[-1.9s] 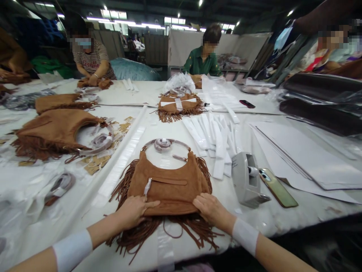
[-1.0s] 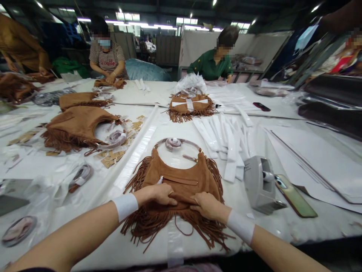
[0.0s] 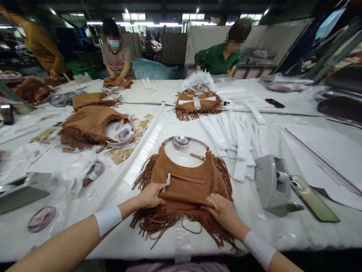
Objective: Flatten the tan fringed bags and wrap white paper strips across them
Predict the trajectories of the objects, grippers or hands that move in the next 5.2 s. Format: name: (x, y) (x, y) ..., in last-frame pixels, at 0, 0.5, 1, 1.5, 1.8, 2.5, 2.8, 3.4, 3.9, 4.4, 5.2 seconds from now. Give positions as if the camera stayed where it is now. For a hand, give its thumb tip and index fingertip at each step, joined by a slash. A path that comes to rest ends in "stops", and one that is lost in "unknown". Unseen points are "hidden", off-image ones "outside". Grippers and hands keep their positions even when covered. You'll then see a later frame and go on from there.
left hand: (163, 203)/(161, 196) (164, 205)/(162, 199) (166, 193)/(159, 197) (166, 190)/(161, 193) (168, 188)/(162, 190) (171, 200)/(183, 195) (170, 198)/(182, 190) (184, 200)/(190, 191) (185, 204)/(190, 192) (182, 213)/(190, 192) (183, 215)/(192, 193)
right hand: (203, 205)/(208, 207) (205, 202)/(208, 208) (204, 200)/(208, 207) (205, 194)/(205, 196) (204, 194)/(205, 196) (207, 192)/(203, 189) (204, 185)/(200, 183) (202, 183)/(199, 180) (197, 226)/(197, 226) (224, 215)/(216, 216) (192, 207)/(184, 184)

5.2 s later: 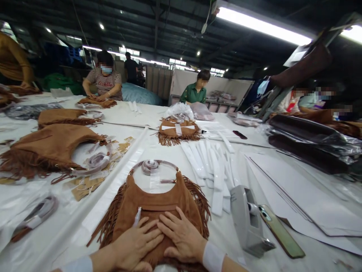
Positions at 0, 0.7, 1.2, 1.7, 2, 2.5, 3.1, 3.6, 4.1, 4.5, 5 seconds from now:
white padding strip: hidden hidden (219, 161) (174, 202) (166, 204) (162, 228) (160, 226) (161, 227) (160, 227) (160, 223) (159, 223)
left hand: outside/(166, 235) (152, 242)/(168, 233) unknown
right hand: (165, 257)/(158, 223) (203, 174)/(203, 172) (218, 170)/(216, 166) (187, 207)/(182, 199) (181, 211)/(176, 203) (170, 228)/(163, 222) (184, 220)/(183, 226) (167, 238)/(171, 224) (166, 226)/(171, 228) (165, 220)/(169, 223) (164, 219)/(166, 223)

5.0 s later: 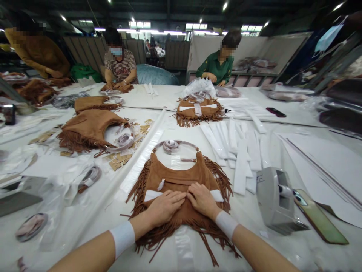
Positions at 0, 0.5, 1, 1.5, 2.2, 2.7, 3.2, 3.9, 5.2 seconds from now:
translucent white paper strip: (183, 244) (176, 162) (179, 163) (180, 160) (179, 185) (179, 187) (179, 187) (180, 190) (179, 194)
left hand: (179, 206)/(188, 201) (177, 207)/(186, 199) (177, 207)/(185, 198) (179, 207)/(184, 198) (177, 209)/(186, 202) (177, 209)/(185, 204) (174, 217)/(182, 214) (173, 224)/(185, 217) (177, 226)/(182, 219)
right hand: (187, 193)/(189, 196) (179, 161)/(182, 162) (177, 162)/(179, 162) (177, 155)/(178, 156) (191, 194)/(181, 192) (188, 213)/(179, 210) (181, 202)/(176, 190) (193, 223)/(183, 212) (181, 233)/(175, 231)

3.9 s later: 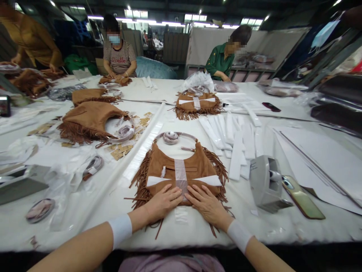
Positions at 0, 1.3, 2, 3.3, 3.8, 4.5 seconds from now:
left hand: (175, 205)/(185, 198) (178, 206)/(183, 201) (177, 205)/(185, 201) (178, 200)/(182, 185) (181, 189)/(182, 180) (186, 210)/(185, 191)
right hand: (192, 204)/(184, 195) (182, 212)/(176, 210) (185, 212)/(176, 206) (185, 192)/(181, 193) (183, 184)/(184, 187) (183, 182)/(184, 180)

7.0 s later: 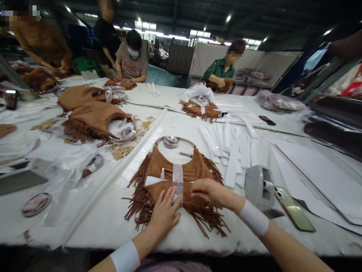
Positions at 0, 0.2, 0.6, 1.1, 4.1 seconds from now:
tan fringed suede bag: (177, 179) (178, 181) (181, 181) (182, 182) (200, 111)
tan fringed suede bag: (93, 121) (93, 121) (93, 121) (93, 121) (103, 111)
translucent white paper strip: (178, 182) (179, 181) (181, 181) (183, 185) (198, 112)
left hand: (180, 212)/(182, 196) (181, 212)/(181, 195) (180, 211)/(180, 193) (180, 212)/(181, 194) (147, 126)/(147, 124)
right hand: (192, 194)/(192, 198) (184, 189)/(184, 193) (175, 184)/(177, 187) (175, 185)/(181, 177) unknown

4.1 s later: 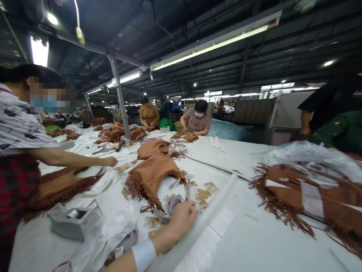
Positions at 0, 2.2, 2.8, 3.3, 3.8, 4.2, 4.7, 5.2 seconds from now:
left hand: (199, 215)/(200, 208) outside outside unknown

